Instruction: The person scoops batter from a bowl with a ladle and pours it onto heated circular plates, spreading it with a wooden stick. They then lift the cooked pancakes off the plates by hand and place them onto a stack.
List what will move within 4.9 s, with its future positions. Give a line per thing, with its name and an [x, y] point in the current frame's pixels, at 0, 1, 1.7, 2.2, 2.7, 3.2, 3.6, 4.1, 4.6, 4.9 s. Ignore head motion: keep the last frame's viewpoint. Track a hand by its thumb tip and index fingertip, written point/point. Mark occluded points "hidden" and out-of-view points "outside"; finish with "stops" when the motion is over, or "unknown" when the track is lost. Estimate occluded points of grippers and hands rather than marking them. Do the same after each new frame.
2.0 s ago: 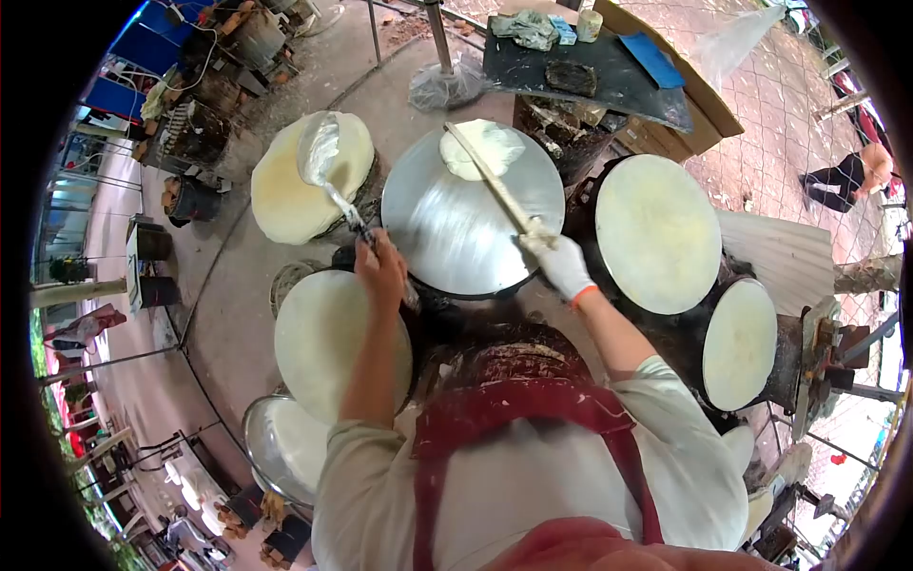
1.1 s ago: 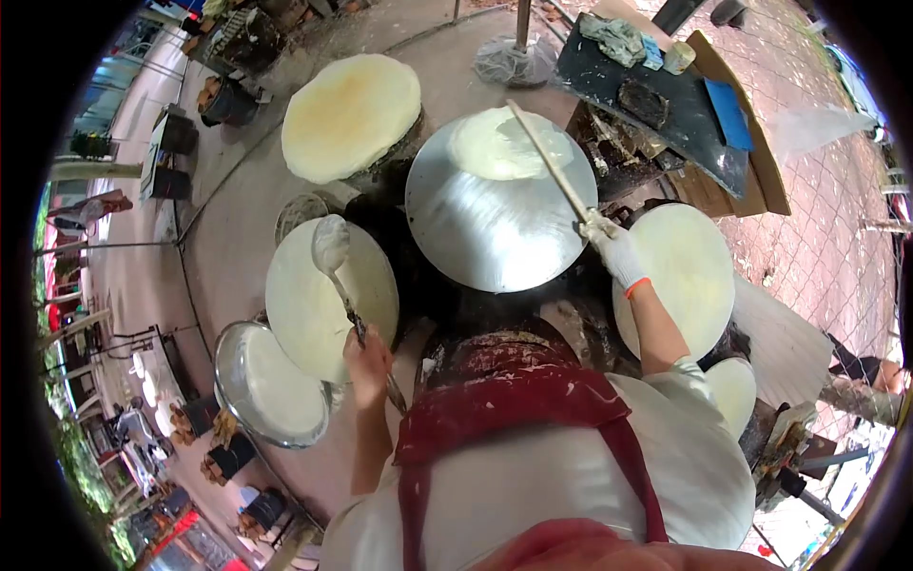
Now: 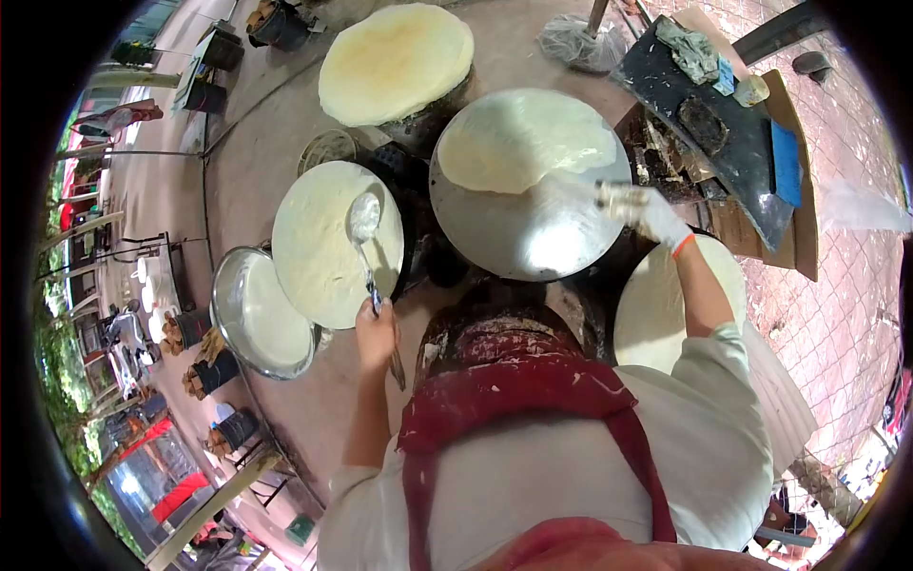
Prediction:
metal ladle: [368, 268] [460, 282] [298, 290] [324, 303] [366, 318] [387, 315] [387, 319] [468, 264] [544, 211] [516, 229]
flat wooden spreading stick: [578, 190] [582, 251] [510, 255] [530, 271] [533, 288] [584, 270] [595, 165] [628, 246] [572, 283] [536, 289]
left hand: [386, 300]/[387, 311] [438, 318]/[429, 315] [307, 321]/[311, 325] [337, 336]/[341, 340] [385, 353]/[386, 359] [408, 354]/[411, 357] [406, 355]/[409, 360] [477, 296]/[471, 311] [545, 228]/[538, 238] [523, 250]/[520, 256]
right hand: [616, 207]/[604, 190] [585, 307]/[576, 297] [488, 275]/[487, 284] [522, 295]/[527, 299] [556, 326]/[567, 326] [594, 304]/[616, 287] [603, 182]/[616, 179] [622, 290]/[619, 276] [565, 327]/[566, 315] [530, 319]/[531, 305]

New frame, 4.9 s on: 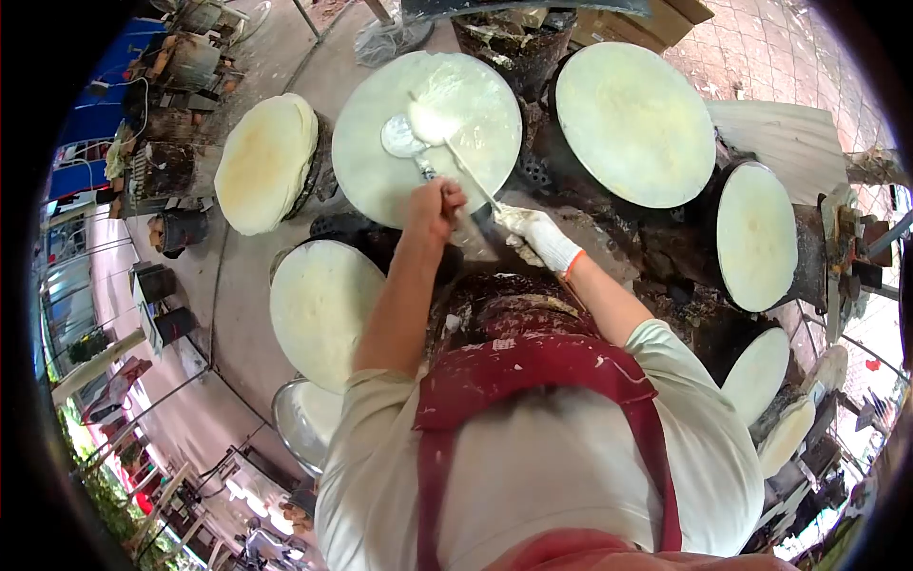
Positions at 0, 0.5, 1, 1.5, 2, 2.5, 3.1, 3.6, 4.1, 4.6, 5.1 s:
metal ladle: [424, 167] [362, 168] [653, 259] [786, 328] [788, 273] [791, 195] [828, 288] [834, 318] [825, 291] [813, 212] [766, 181]
flat wooden spreading stick: [485, 196] [505, 168] [727, 324] [769, 350] [806, 258] [865, 316] [841, 474] [801, 420] [809, 395] [780, 291] [779, 256]
large pale thin pancake: [635, 124] [635, 124] [635, 124] [635, 124] [750, 236] [816, 277] [815, 475] [786, 439] stops
left hand: [445, 177]/[446, 182] [346, 184]/[342, 199] [608, 267]/[628, 289] [769, 338]/[777, 353] [775, 283]/[781, 300] [781, 191]/[785, 205] [827, 281]/[826, 294] [835, 317]/[832, 329] [819, 299]/[813, 302] [799, 230]/[800, 215] [758, 202]/[754, 203]
right hand: [502, 220]/[496, 213] [523, 218]/[524, 209] [704, 363]/[708, 358] [750, 381]/[757, 379] [790, 287]/[804, 284] [849, 323]/[848, 321] [830, 483]/[834, 480] [792, 439]/[798, 437] [791, 421]/[790, 419] [762, 313]/[765, 312] [768, 285]/[762, 281]

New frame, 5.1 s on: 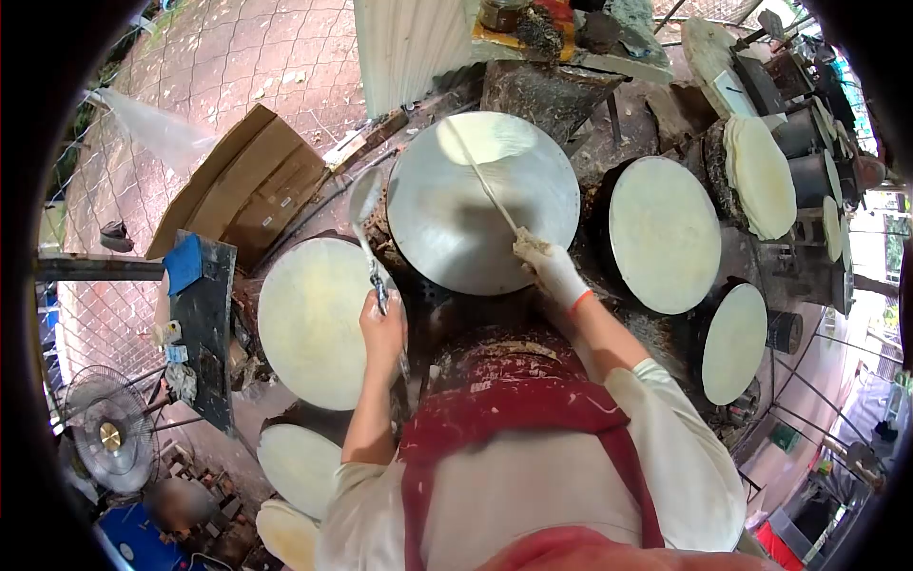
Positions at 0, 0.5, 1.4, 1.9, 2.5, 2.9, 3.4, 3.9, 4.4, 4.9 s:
metal ladle: [372, 264] [364, 309] [387, 328] [407, 277] [403, 332] [342, 395] [389, 399] [451, 390] [457, 378] [454, 396]
flat wooden spreading stick: [499, 204] [536, 195] [513, 171] [508, 197] [475, 264] [503, 279] [542, 256] [551, 271] [548, 238] [525, 137]
left hand: [394, 290]/[395, 296] [391, 335]/[394, 341] [411, 343]/[415, 353] [422, 311]/[413, 315] [423, 374]/[422, 371] [372, 419]/[373, 424] [421, 418]/[424, 422] [483, 406]/[486, 410] [488, 394]/[491, 395] [484, 409]/[489, 411]
right hand: [525, 247]/[523, 242] [566, 219]/[559, 206] [546, 179]/[535, 174] [551, 198]/[535, 193] [496, 301]/[494, 303] [497, 304]/[496, 310] [547, 288]/[545, 300] [575, 292]/[579, 291] [586, 267]/[586, 248] [544, 150]/[549, 123]

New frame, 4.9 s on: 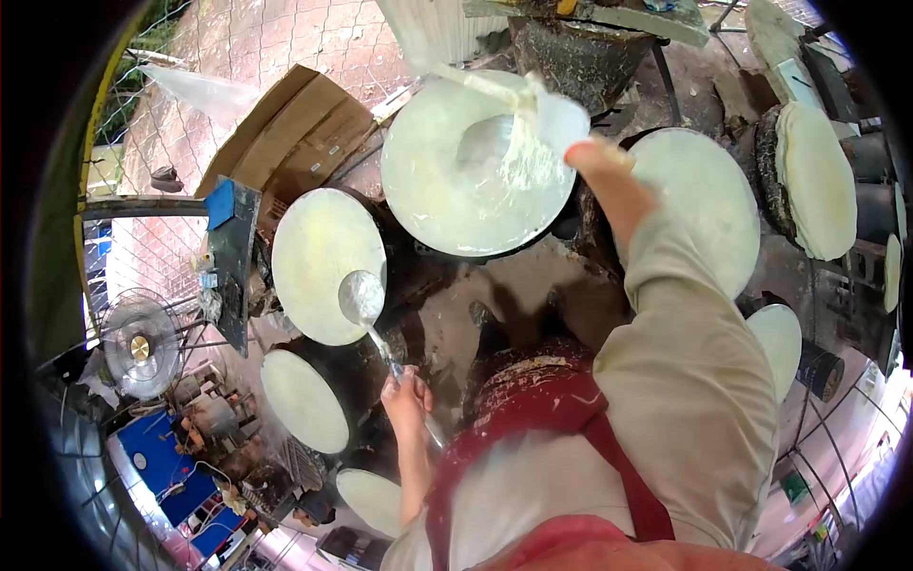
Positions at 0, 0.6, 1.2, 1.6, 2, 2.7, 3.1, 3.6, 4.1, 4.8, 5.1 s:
metal ladle: [382, 347] [373, 303] [396, 306] [424, 207] [435, 246] [382, 346] [374, 524] outside outside stops
flat wooden spreading stick: [506, 94] [577, 193] [550, 190] [574, 219] [535, 247] [530, 242] [423, 452] [357, 507] [325, 494] [324, 522] [316, 518]
large thin pancake with golden underside: [371, 501] [371, 501] [371, 501] [371, 501] [371, 501] [371, 501] [371, 501] [371, 501] [385, 503] [381, 521] [384, 512]
left hand: [409, 366]/[415, 370] [396, 326]/[405, 329] [420, 324]/[426, 329] [440, 219]/[441, 227] [448, 252]/[450, 257] [391, 367]/[402, 375] [392, 532]/[399, 532] outside outside outside outside
right hand: [526, 107]/[538, 79] [595, 224]/[589, 234] [586, 223]/[578, 216] [591, 263]/[593, 247] [542, 276]/[540, 265] [548, 279]/[552, 258] [463, 455]/[452, 435] [382, 504]/[377, 494] [346, 487]/[331, 477] [344, 518]/[339, 514] [336, 514]/[331, 507]

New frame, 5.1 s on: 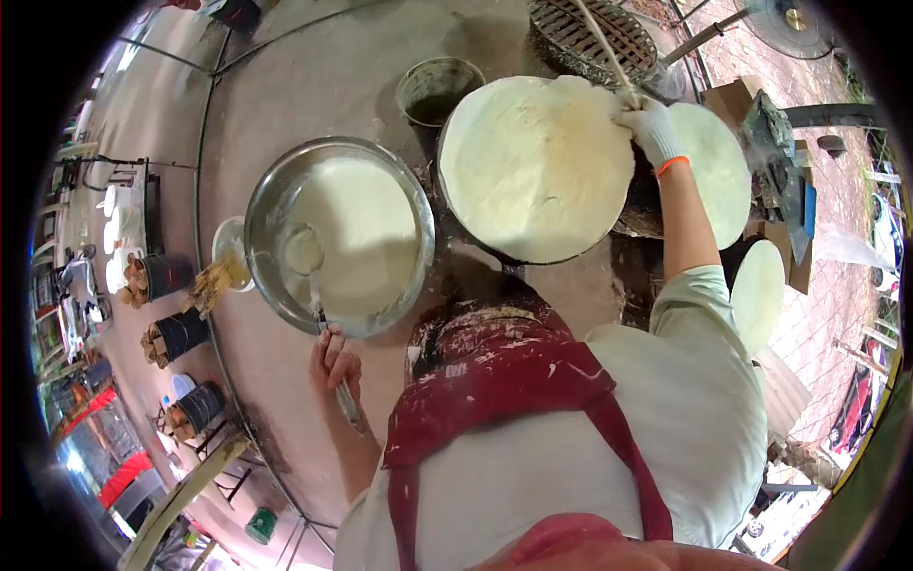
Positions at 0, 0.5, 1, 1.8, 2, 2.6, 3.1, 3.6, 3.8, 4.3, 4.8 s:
metal ladle: [317, 303] [303, 317] [326, 304] [641, 341] [654, 423] [663, 524] [652, 518] [459, 430] [350, 305] [367, 287] [375, 374]
flat wooden spreading stick: [613, 60] [409, 95] [593, 51] [766, 490] [721, 526] outside outside [614, 447] [537, 382] [478, 356] [416, 395]
large thin pancake with golden underside: [536, 168] [534, 162] [581, 165] [679, 488] [639, 516] outside [634, 566] [634, 566] [634, 566] hidden hidden
left hand: [320, 333]/[331, 328] [308, 347]/[319, 342] [332, 327]/[341, 327] [617, 340]/[615, 350] [641, 422]/[637, 431] [656, 526]/[651, 534] [642, 525]/[636, 534] [451, 436]/[458, 446] [356, 327]/[356, 329] [361, 304]/[351, 309] [370, 376]/[375, 384]
right hand: [614, 113]/[617, 106] [418, 138]/[470, 107] [592, 99]/[595, 89] [723, 510]/[738, 498] [686, 537]/[690, 531] outside outside [581, 484]/[596, 475] [529, 443]/[544, 430] [479, 419]/[495, 405] [440, 447]/[439, 439]

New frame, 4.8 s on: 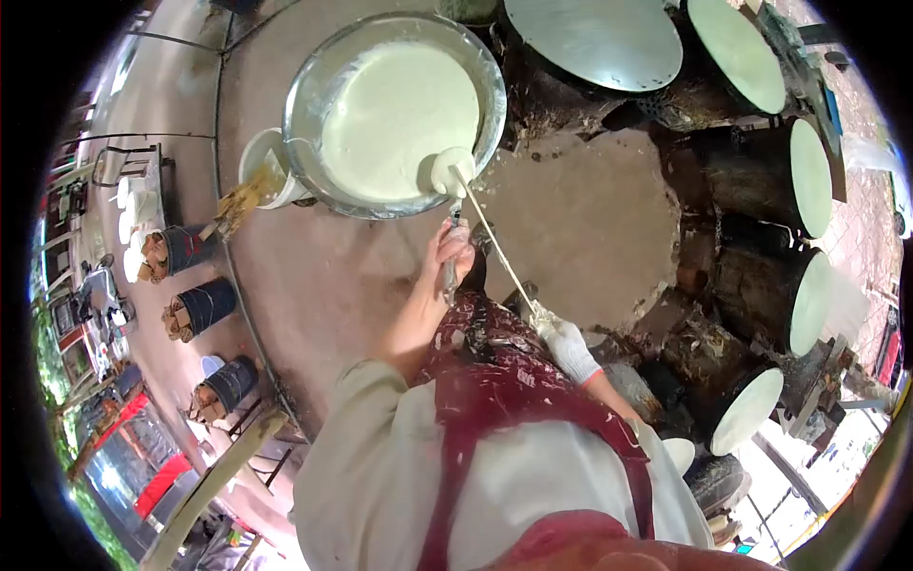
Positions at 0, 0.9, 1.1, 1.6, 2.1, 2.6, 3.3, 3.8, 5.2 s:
metal ladle: [455, 211] outside outside outside outside [472, 3] [502, 29] [516, 52] [518, 22]
flat wooden spreading stick: [502, 257] [645, 141] [662, 111] [681, 35] [675, 27] [636, 13] outside [630, 11] [611, 32]
left hand: [447, 218]/[455, 225] [365, 1]/[383, 11] outside/[503, 3] [662, 0]/[666, 11] outside [491, 28]/[492, 34] [537, 55]/[543, 64] [549, 77]/[556, 86] [535, 56]/[531, 64]
right hand: [539, 325]/[533, 319] [640, 208]/[642, 193] [666, 172]/[664, 161] [698, 82]/[702, 77] [691, 65]/[696, 72] [660, 49]/[658, 52] [675, 23]/[667, 23] [670, 28]/[656, 26] [628, 59]/[619, 68]

